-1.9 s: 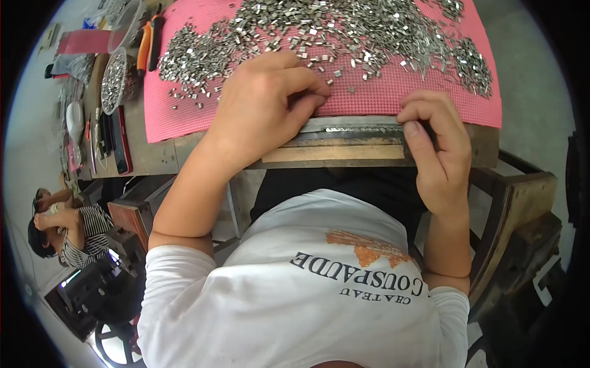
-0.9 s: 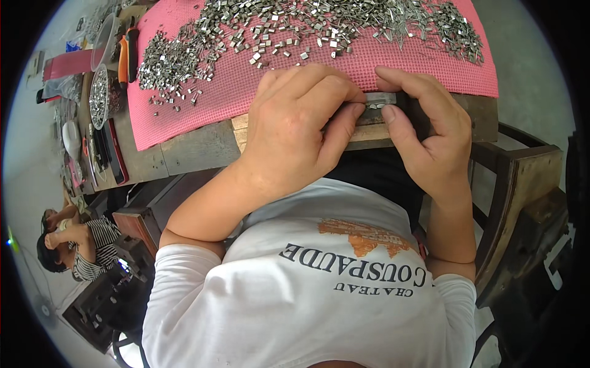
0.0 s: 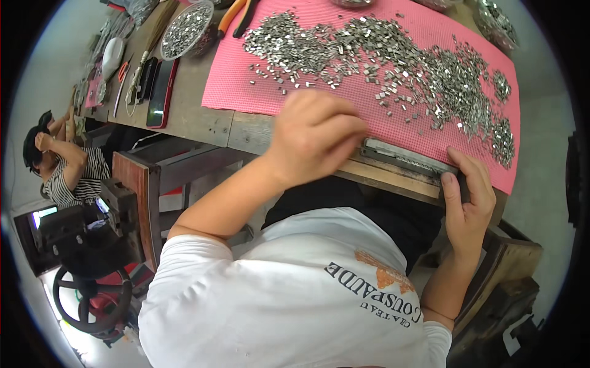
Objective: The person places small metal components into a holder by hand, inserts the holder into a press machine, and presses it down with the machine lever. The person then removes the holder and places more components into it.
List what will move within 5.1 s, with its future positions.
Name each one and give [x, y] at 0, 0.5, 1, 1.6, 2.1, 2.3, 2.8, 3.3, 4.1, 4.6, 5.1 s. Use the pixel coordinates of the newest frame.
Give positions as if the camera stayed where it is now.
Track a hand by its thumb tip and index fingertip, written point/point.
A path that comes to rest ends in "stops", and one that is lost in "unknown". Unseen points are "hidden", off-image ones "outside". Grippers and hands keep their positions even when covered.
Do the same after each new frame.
small silver metal component: hidden hidden hidden [341, 102] [337, 106] [335, 108] [331, 112] [398, 156] hidden hidden hidden
left hand: [351, 133]/[362, 125] [324, 95]/[320, 82] [322, 110]/[320, 104] [329, 105]/[334, 96] [328, 121]/[323, 110] [326, 125]/[325, 114] [323, 118]/[324, 113] [381, 154]/[385, 149] [378, 154]/[387, 151] [320, 101]/[326, 93] [324, 105]/[321, 99]
right hand: [446, 174]/[452, 151] [349, 79]/[328, 51] [361, 136]/[342, 104] [391, 127]/[389, 117] [374, 103]/[377, 100] [392, 108]/[391, 104] [420, 162]/[418, 157] [409, 161]/[409, 157] [405, 164]/[405, 156] [403, 129]/[398, 118] [371, 90]/[368, 84]

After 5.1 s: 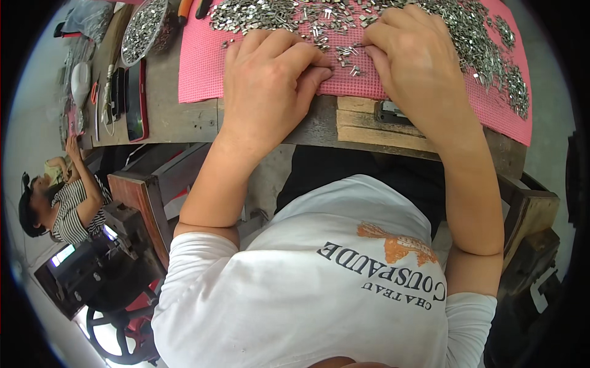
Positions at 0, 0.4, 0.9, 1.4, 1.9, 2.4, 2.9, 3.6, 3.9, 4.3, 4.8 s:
small silver metal component: [332, 68] [327, 60] [313, 64] [327, 65] [325, 68] [323, 72] [321, 75] [421, 120] [422, 119] hidden hidden
left hand: [324, 70]/[320, 63] [322, 68]/[312, 63] [310, 70]/[303, 65] [317, 69]/[319, 63] [323, 72]/[312, 62] [316, 83]/[328, 74] [310, 76]/[311, 67] [405, 116]/[415, 116] [406, 117]/[415, 116] [410, 116]/[421, 115] [412, 124]/[424, 122]
right hand: [377, 45]/[371, 38] [452, 77]/[448, 69] [472, 115]/[472, 105] [456, 128]/[456, 123] [446, 125]/[448, 120] [443, 126]/[446, 121] [441, 131]/[441, 124] [460, 106]/[462, 87] [460, 107]/[461, 89] [464, 109]/[465, 94] [465, 109]/[466, 95]

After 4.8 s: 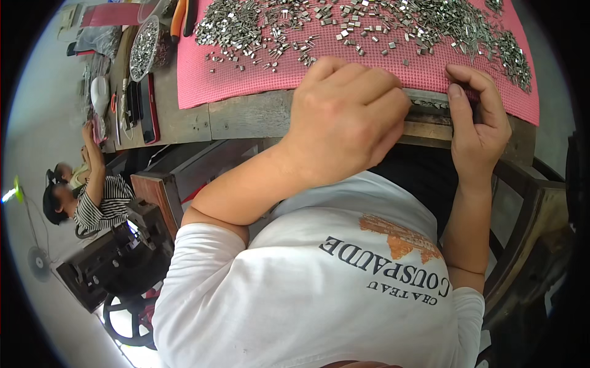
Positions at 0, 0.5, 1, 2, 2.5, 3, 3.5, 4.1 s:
left hand: [388, 106]/[397, 102] [382, 94]/[388, 88] [376, 100]/[391, 91] [296, 51]/[297, 43] [336, 71]/[334, 69] [318, 77]/[315, 71] [390, 100]/[395, 95] [389, 99]/[398, 94]
right hand: [453, 86]/[450, 69] [447, 85]/[445, 67] [445, 84]/[443, 68] [334, 33]/[334, 26] [357, 23]/[360, 20] [424, 43]/[421, 39] [441, 111]/[442, 104] [428, 109]/[432, 102]

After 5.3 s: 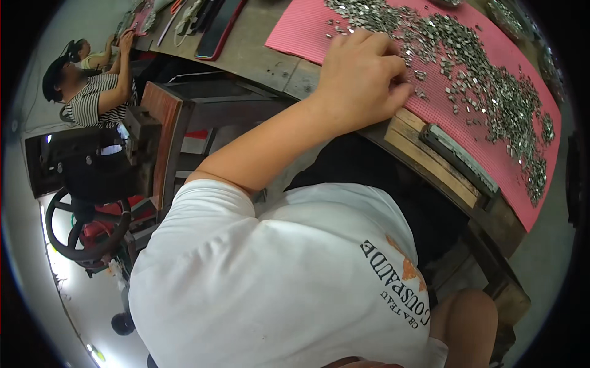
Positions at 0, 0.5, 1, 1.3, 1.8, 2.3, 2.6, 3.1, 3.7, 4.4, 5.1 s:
left hand: [406, 88]/[399, 79] [396, 83]/[390, 75] [422, 91]/[420, 82] [425, 98]/[422, 89] [419, 100]/[420, 93] [451, 159]/[458, 156] [455, 166]/[463, 164] [454, 165]/[466, 165] [481, 152]/[491, 152] [486, 144]/[495, 152] [498, 154]/[501, 148]

